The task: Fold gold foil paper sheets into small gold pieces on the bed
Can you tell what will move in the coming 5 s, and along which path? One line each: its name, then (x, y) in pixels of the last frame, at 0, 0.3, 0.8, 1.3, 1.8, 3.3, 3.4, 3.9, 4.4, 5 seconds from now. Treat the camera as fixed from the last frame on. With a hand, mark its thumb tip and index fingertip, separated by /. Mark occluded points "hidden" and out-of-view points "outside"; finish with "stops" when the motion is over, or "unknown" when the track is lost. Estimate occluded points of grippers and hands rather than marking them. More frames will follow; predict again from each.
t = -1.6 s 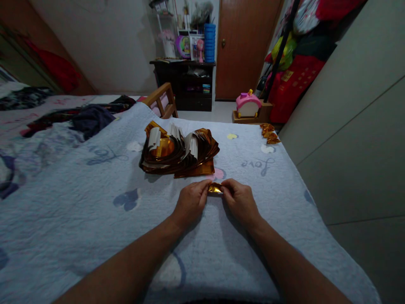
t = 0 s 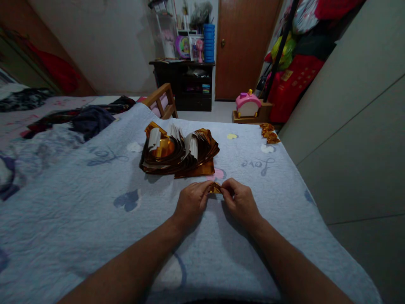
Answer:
right hand: (224, 190)/(221, 193) (226, 190)/(222, 189) (227, 190)/(220, 189) (222, 188)/(216, 188) (221, 188)/(212, 187) (220, 187)/(219, 191) (220, 186)/(220, 191) (222, 184)/(220, 188) stops

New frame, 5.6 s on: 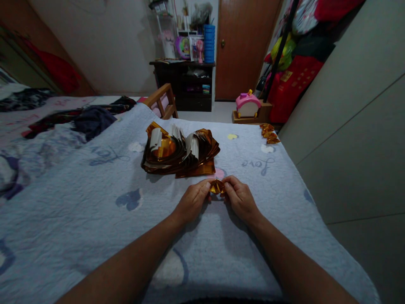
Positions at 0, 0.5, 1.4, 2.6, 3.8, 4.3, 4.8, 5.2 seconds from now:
left hand: (210, 182)/(218, 182) (209, 179)/(218, 180) (208, 178)/(219, 181) (214, 190)/(217, 175) (212, 187)/(213, 178) (214, 186)/(213, 188) (215, 189)/(210, 192) (215, 189)/(208, 192)

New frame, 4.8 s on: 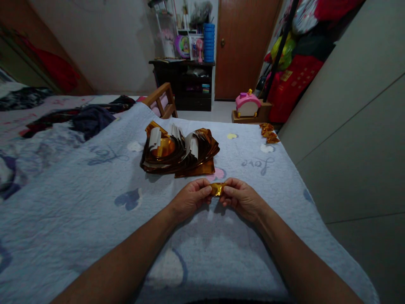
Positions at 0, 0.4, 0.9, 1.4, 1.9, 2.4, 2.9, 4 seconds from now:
small folded gold foil piece: (217, 189) (218, 189) (218, 190) (217, 192) (218, 194) (219, 195) (219, 188) (229, 175)
left hand: (215, 189)/(209, 192) (214, 188)/(208, 192) (212, 188)/(209, 192) (213, 188)/(207, 194) (213, 190)/(208, 193) (213, 192)/(209, 193) (207, 193)/(212, 196) (209, 192)/(217, 181)
right hand: (221, 188)/(223, 188) (222, 191)/(226, 190) (225, 190)/(227, 190) (224, 192)/(226, 193) (226, 195)/(226, 194) (226, 194)/(225, 192) (225, 190)/(224, 182) (237, 177)/(239, 178)

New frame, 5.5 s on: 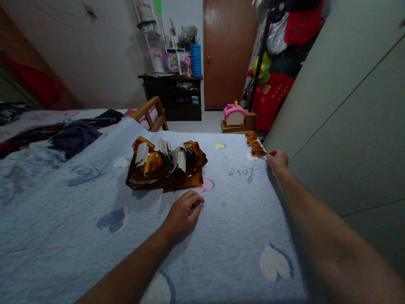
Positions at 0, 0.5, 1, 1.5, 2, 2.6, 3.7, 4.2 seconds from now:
left hand: (200, 206)/(205, 206) (200, 206)/(204, 206) (193, 202)/(200, 200) (171, 183)/(168, 179) (168, 183)/(164, 168) (162, 158)/(159, 151) (159, 154)/(161, 156) (158, 152)/(156, 157)
right hand: (269, 156)/(268, 156) (231, 180)/(230, 177) (220, 192)/(218, 189) stops

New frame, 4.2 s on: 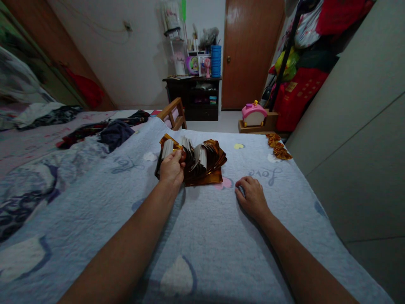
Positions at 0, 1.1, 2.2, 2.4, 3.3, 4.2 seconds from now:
gold foil sheet with white back: (172, 150) (172, 151) (221, 193) (221, 197) (229, 203) (224, 200)
left hand: (183, 149)/(181, 153) (181, 153)/(178, 153) (216, 206)/(217, 210) (219, 216)/(219, 216) (221, 205)/(217, 208) (214, 193)/(213, 196)
right hand: (237, 189)/(236, 187) (238, 189)/(236, 187) (233, 205)/(232, 204) (233, 208)/(231, 209) (236, 205)/(237, 206) (233, 194)/(233, 187)

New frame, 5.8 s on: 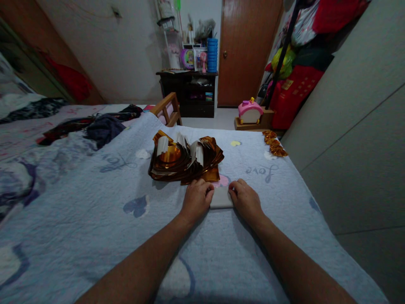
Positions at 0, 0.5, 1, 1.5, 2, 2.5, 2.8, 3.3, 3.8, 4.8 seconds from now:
gold foil sheet with white back: (221, 198) (219, 197) (219, 197) (221, 196) (225, 200) (227, 198) (227, 197) (221, 192) (218, 195) (220, 207)
left hand: (211, 191)/(213, 192) (217, 200)/(213, 193) (217, 206)/(214, 192) (217, 211)/(210, 185) (213, 204)/(217, 201) (214, 203)/(217, 182) (218, 204)/(222, 203) (221, 195)/(219, 181) (215, 194)/(214, 179) (210, 197)/(220, 188)
right hand: (232, 190)/(228, 191) (226, 194)/(229, 193) (220, 201)/(228, 194) (230, 190)/(234, 179) (238, 191)/(233, 188) (232, 191)/(232, 192) (230, 194)/(228, 186) (226, 204)/(219, 193) (226, 201)/(226, 174) (224, 206)/(225, 203)

